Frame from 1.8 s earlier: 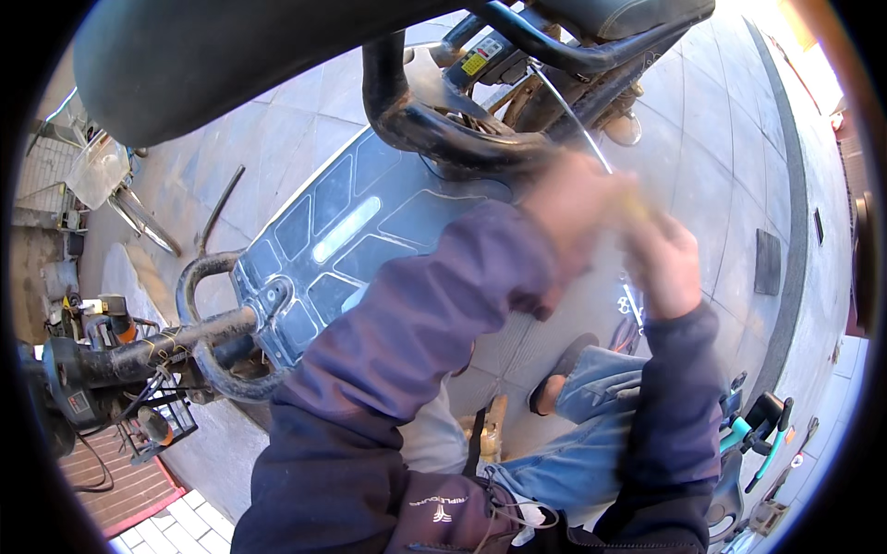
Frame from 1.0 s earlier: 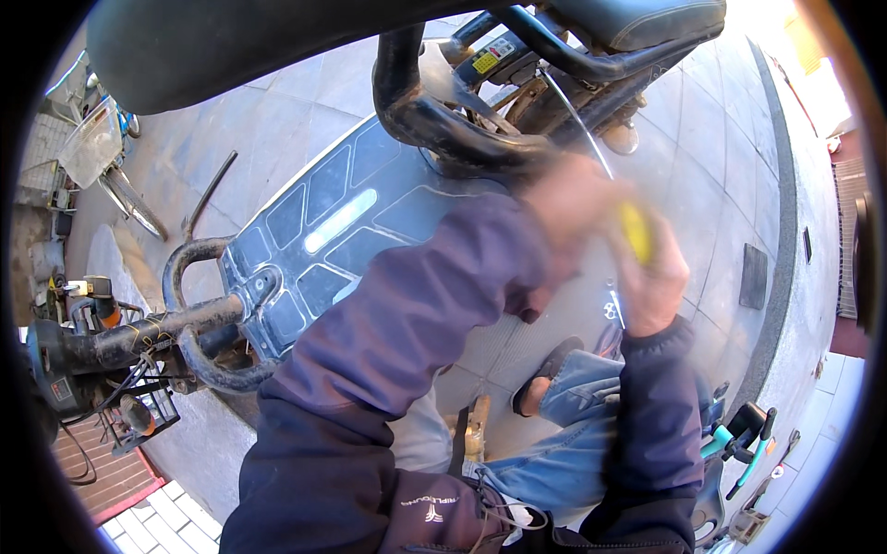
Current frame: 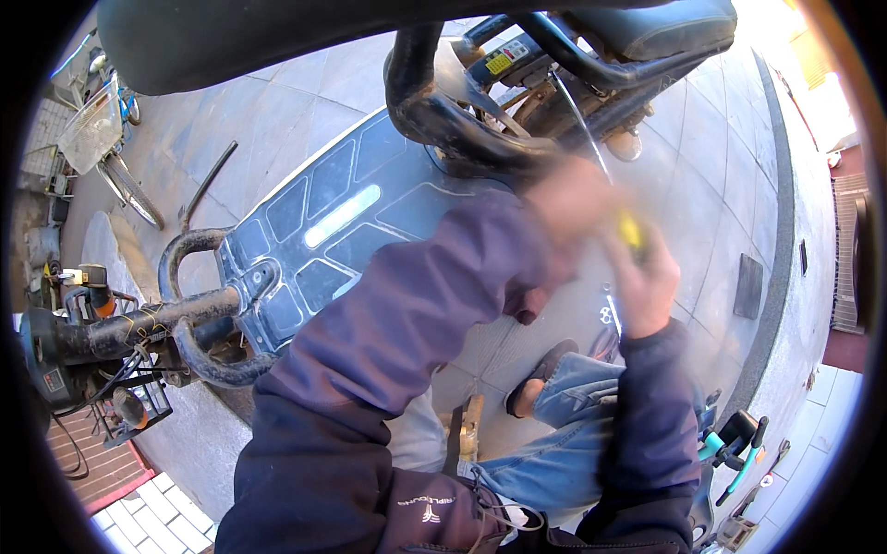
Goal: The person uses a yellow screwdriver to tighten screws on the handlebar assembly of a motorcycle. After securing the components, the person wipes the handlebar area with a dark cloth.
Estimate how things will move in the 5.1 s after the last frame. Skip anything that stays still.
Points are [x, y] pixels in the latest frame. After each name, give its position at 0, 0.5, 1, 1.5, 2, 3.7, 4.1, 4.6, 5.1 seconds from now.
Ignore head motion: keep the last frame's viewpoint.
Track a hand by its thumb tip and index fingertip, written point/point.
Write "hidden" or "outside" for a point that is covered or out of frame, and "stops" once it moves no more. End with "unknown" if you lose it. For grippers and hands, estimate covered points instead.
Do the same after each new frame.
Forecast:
right hand: [611, 233]/[627, 216] [621, 236]/[617, 230] [643, 227]/[620, 235] [641, 221]/[616, 230] [643, 235]/[623, 231] [636, 230]/[616, 237] [627, 231]/[621, 229] [647, 225]/[623, 229] [650, 222]/[623, 226]

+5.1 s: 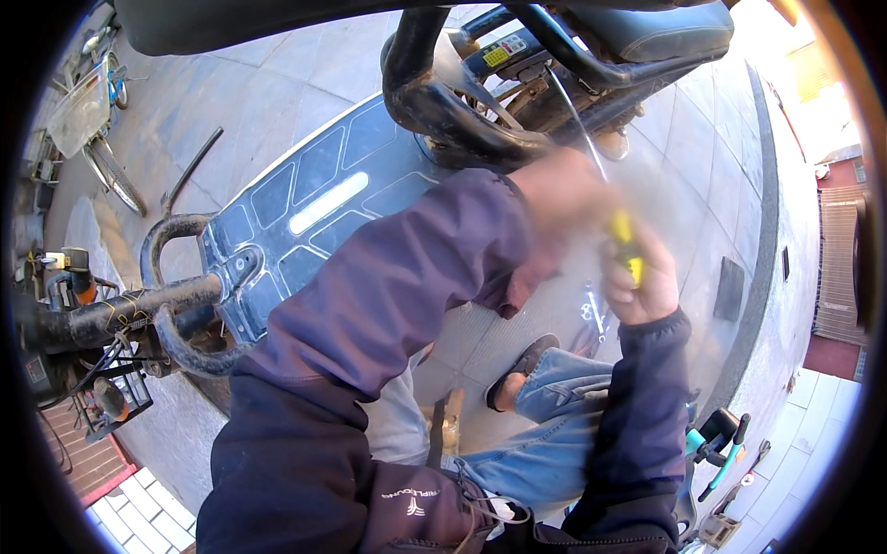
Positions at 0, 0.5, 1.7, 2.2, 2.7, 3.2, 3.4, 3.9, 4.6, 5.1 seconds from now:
yellow-handled screwdriver: [615, 205] [620, 201] [619, 201] [620, 196] [619, 193] [627, 189] [621, 194] [626, 191] [623, 215] [606, 213]
left hand: [617, 216]/[611, 209] [619, 209]/[615, 204] [625, 206]/[618, 202] [626, 187]/[622, 200] [628, 178]/[626, 196] [636, 183]/[629, 199] [628, 180]/[625, 199] [630, 191]/[620, 203] [518, 47]/[488, 35] [511, 41]/[486, 38]
right hand: [637, 219]/[609, 222] [638, 215]/[619, 215] [624, 215]/[623, 211] [622, 213]/[636, 203] [619, 213]/[636, 199] [634, 205]/[636, 198] [616, 222]/[636, 201] [625, 217]/[635, 203] [626, 251]/[634, 235] [611, 246]/[619, 233]

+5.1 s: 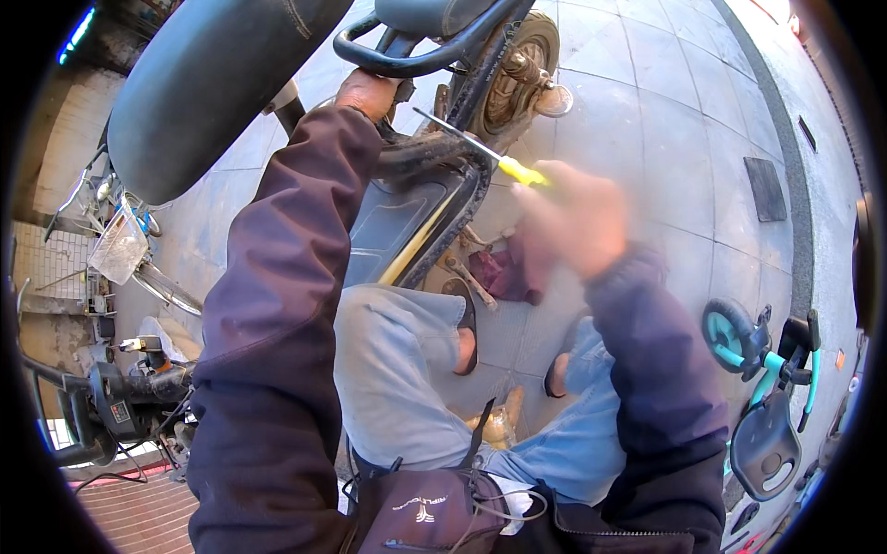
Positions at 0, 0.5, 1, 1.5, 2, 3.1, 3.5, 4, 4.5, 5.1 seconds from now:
yellow-handled screwdriver: [507, 165] [545, 154] [514, 156] [493, 153] [520, 150] [513, 151] [511, 149] [504, 153] [513, 151] [515, 146]
left hand: [401, 69]/[388, 75] [390, 59]/[387, 67] [400, 65]/[393, 70] [391, 64]/[384, 63] [397, 86]/[382, 75] [401, 91]/[377, 68] [377, 88]/[358, 76] [410, 115]/[387, 104] [410, 112]/[387, 101] [446, 133]/[420, 120]
right hand: [523, 190]/[537, 176] [560, 179]/[571, 178] [528, 181]/[544, 183] [505, 177]/[521, 173] [532, 174]/[548, 171] [525, 173]/[543, 166] [526, 172]/[543, 169] [520, 174]/[536, 172] [529, 174]/[545, 164] [530, 167]/[545, 161]

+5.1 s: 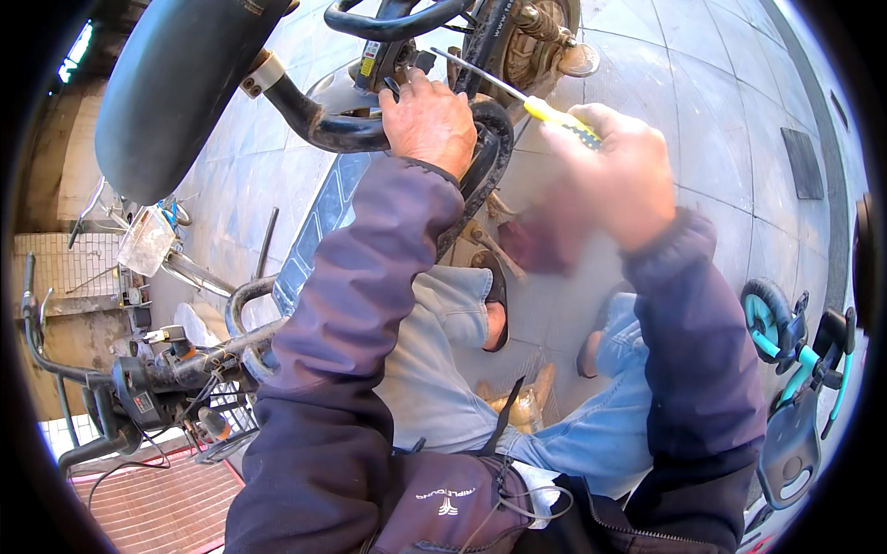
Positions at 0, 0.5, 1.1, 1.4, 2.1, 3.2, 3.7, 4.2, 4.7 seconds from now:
yellow-handled screwdriver: [534, 107] [501, 107] [507, 113] [493, 112] [461, 57] [544, 111] [507, 94] [524, 104] [534, 93]
left hand: [461, 98]/[433, 87] [471, 109]/[440, 92] [396, 71]/[364, 66] [401, 69]/[370, 59] [403, 72]/[378, 66] [401, 59]/[380, 65] [399, 58]/[381, 65] [373, 63]/[367, 45] [366, 49]/[369, 36]
right hand: [551, 130]/[570, 123] [519, 127]/[540, 123] [526, 126]/[538, 139] [518, 121]/[514, 152] [476, 54]/[462, 71] [566, 131]/[564, 114] [536, 108]/[540, 94] [547, 122]/[550, 108] [548, 107]/[550, 92]

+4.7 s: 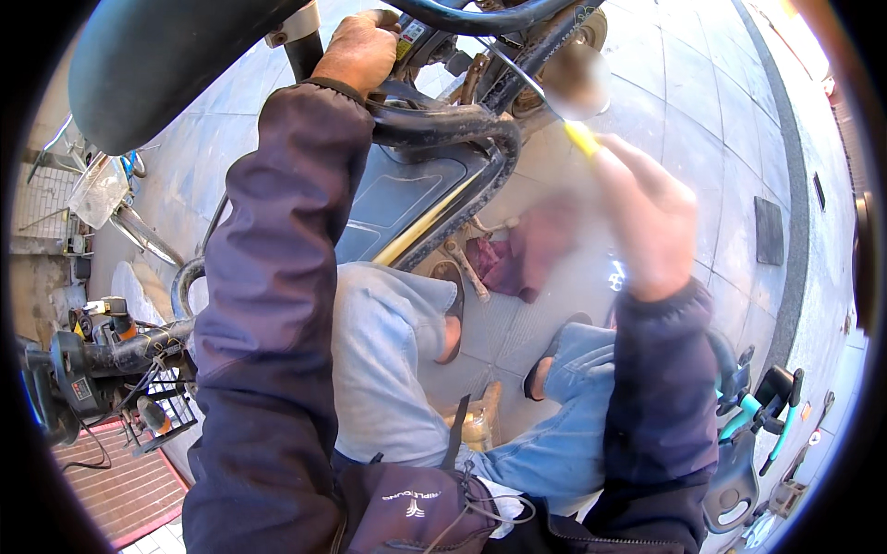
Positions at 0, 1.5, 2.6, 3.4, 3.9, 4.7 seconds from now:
yellow-handled screwdriver: [575, 132] [555, 152] [531, 145] [530, 150] stops
left hand: [394, 31]/[398, 18] [405, 36]/[400, 37] [513, 122]/[527, 138] [513, 127]/[526, 142] stops
right hand: [589, 151]/[588, 134] [583, 185]/[579, 162] [559, 183]/[561, 162] [555, 186]/[558, 163] stops

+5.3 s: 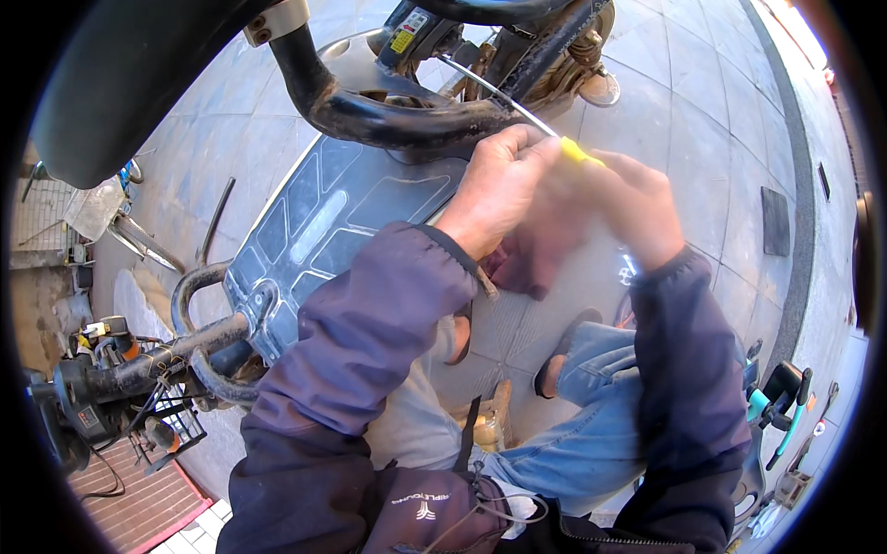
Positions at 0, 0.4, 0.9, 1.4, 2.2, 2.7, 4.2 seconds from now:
yellow-handled screwdriver: [565, 144] [555, 151] [548, 152] stops
right hand: [589, 164]/[582, 156] [569, 168]/[564, 163] [571, 167]/[561, 186] [566, 172]/[557, 185] [568, 171]/[556, 180] [569, 173]/[556, 180] [567, 174]/[562, 172]

